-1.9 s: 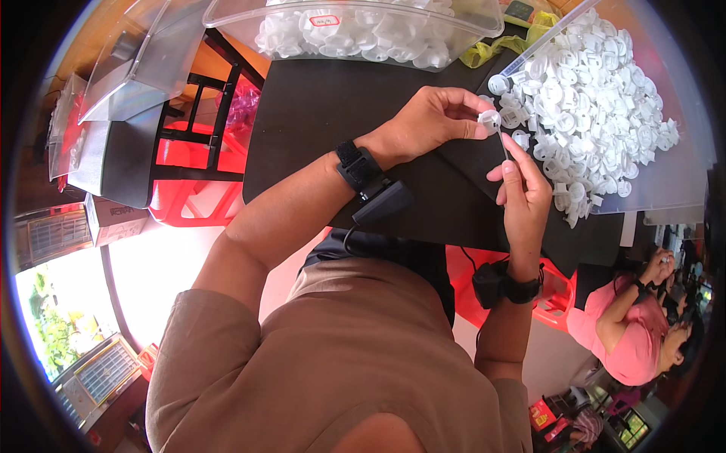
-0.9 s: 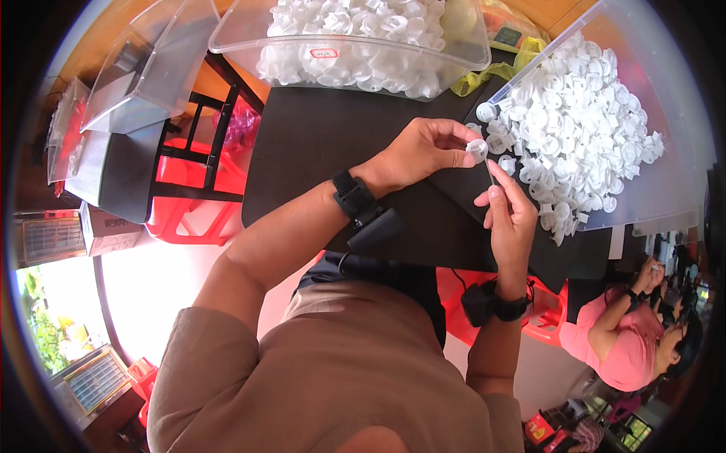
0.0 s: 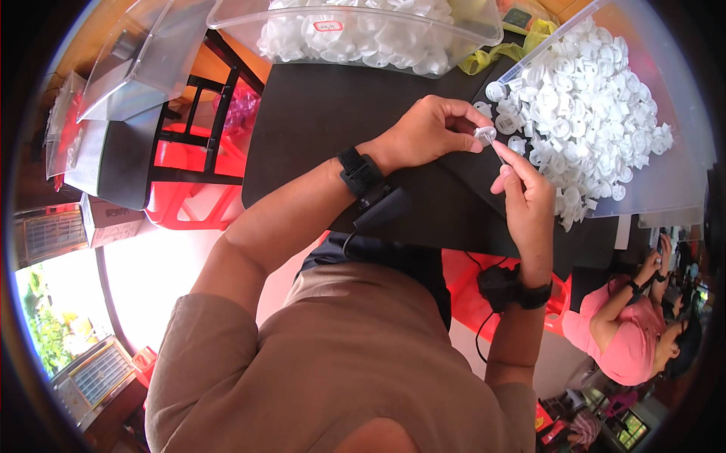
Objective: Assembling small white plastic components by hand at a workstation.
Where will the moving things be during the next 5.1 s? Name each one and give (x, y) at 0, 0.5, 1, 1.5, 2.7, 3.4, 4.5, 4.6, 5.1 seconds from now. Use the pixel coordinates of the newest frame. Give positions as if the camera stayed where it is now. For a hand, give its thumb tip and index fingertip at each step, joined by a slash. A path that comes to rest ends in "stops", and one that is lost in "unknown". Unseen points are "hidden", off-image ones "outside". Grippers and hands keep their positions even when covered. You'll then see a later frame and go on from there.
small white plastic cap part: (485, 135) (487, 132) (494, 133) (489, 123) (486, 118) (491, 139) (484, 122) stops
thin metal hand tool: (500, 157) (502, 158) (517, 129) (508, 153) (498, 144) (516, 145) (506, 154) (506, 155) (497, 152)
left hand: (478, 145)/(490, 128) (480, 142)/(490, 125) (487, 140)/(495, 128) (483, 129)/(492, 115) (480, 128)/(486, 113) (483, 143)/(491, 132) (477, 128)/(487, 113) stops
right hand: (509, 165)/(499, 140) (509, 167)/(496, 147) (501, 144)/(500, 126) (510, 162)/(505, 139) (505, 168)/(500, 135) (500, 148)/(504, 128) (507, 170)/(506, 146) stops

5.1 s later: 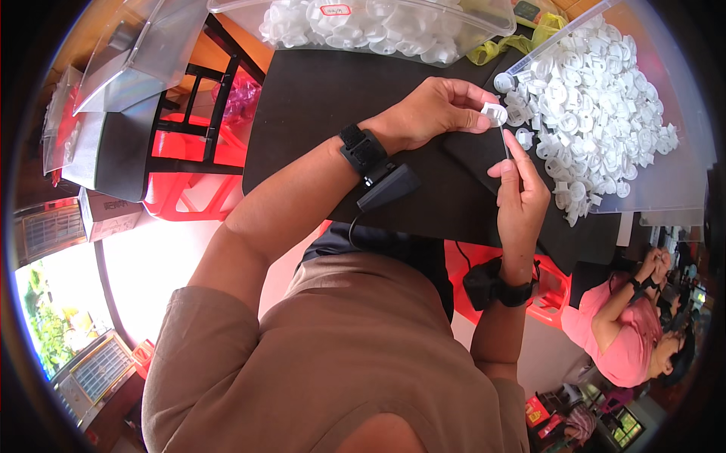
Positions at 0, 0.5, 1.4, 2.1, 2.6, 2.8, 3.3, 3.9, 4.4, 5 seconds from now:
thin metal hand tool: (505, 144) (505, 144) (506, 143) (506, 142) (501, 122) (507, 123) (510, 128) (506, 123) (503, 118) (509, 131)
right hand: (509, 161)/(507, 133) (510, 163)/(507, 133) (511, 161)/(508, 131) (514, 162)/(508, 134) (519, 153)/(509, 127) (524, 162)/(517, 133) (521, 156)/(515, 124) (517, 154)/(513, 123) stops

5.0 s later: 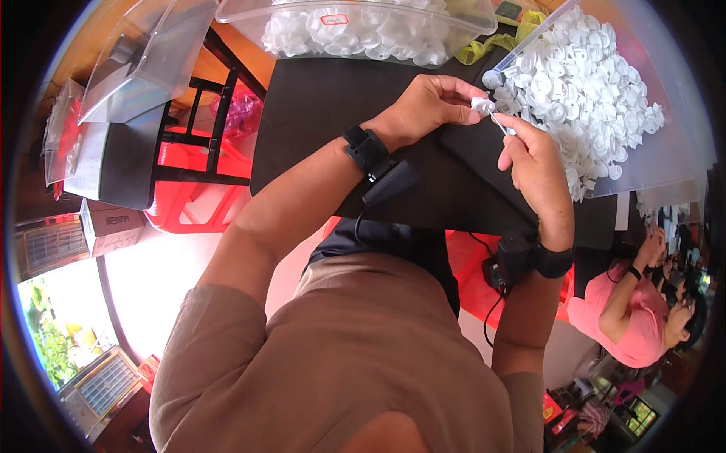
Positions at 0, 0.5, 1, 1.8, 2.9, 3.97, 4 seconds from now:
thin metal hand tool: (499, 125) (498, 120) (490, 119) (488, 117) (483, 119) hidden hidden

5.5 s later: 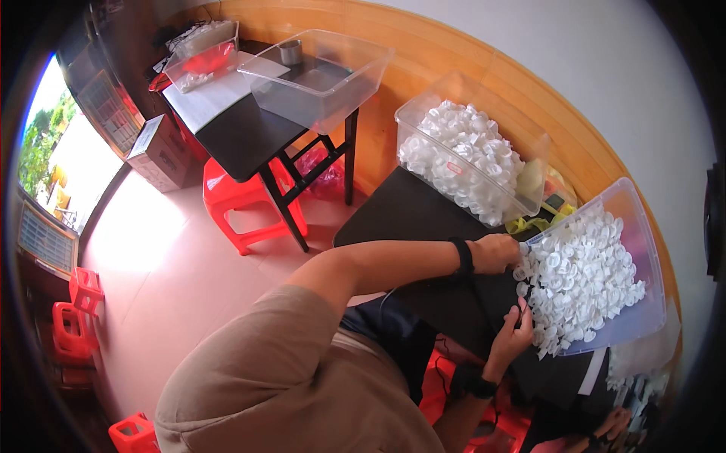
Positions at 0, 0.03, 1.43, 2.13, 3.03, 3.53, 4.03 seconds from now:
small white plastic cap part: hidden hidden (501, 279) (506, 271) (503, 265) stops
thin metal hand tool: hidden hidden hidden (530, 267) (511, 284) (506, 284) hidden
right hand: (517, 307)/(521, 297) (517, 308)/(521, 298) (508, 281)/(509, 278) (517, 270)/(515, 269) (509, 296)/(515, 277) (504, 296)/(509, 276) unknown

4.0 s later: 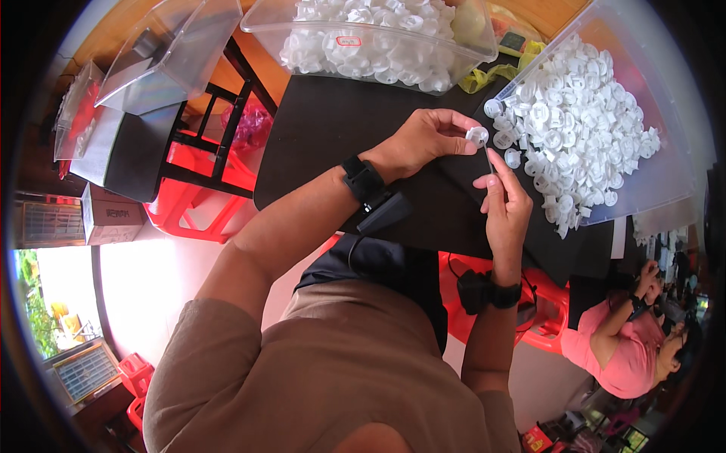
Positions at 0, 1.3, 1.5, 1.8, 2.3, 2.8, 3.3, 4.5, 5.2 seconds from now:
small white plastic cap part: (476, 137) (475, 151) (478, 144) (482, 150) (487, 142) (482, 138) hidden (486, 139) (484, 138)
thin metal hand tool: hidden (493, 168) (499, 166) (502, 144) (500, 151) (491, 162) stops
left hand: (472, 148)/(478, 130) (468, 163)/(477, 148) (473, 156)/(481, 142) (477, 156)/(486, 143) (479, 150)/(490, 134) (473, 143)/(485, 129) unknown

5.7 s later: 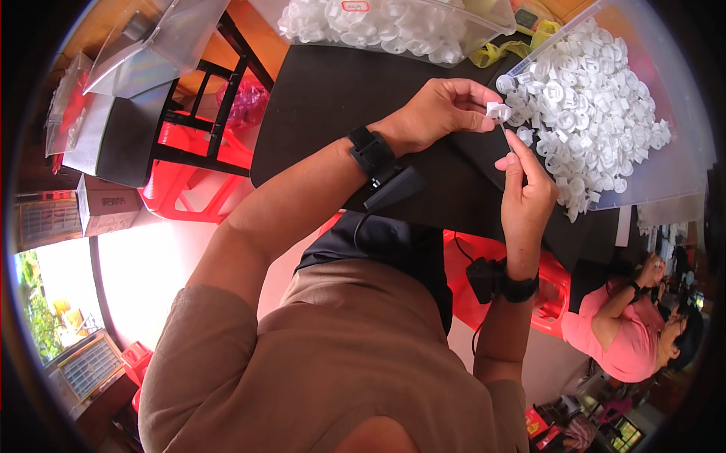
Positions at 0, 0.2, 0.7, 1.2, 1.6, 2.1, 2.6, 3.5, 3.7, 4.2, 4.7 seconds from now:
right hand: (514, 156)/(510, 133) (514, 154)/(510, 130) (515, 155)/(511, 131) (516, 153)/(512, 130) (514, 152)/(507, 131) (511, 157)/(501, 139) (529, 158)/(524, 134) (518, 155)/(513, 128) stops

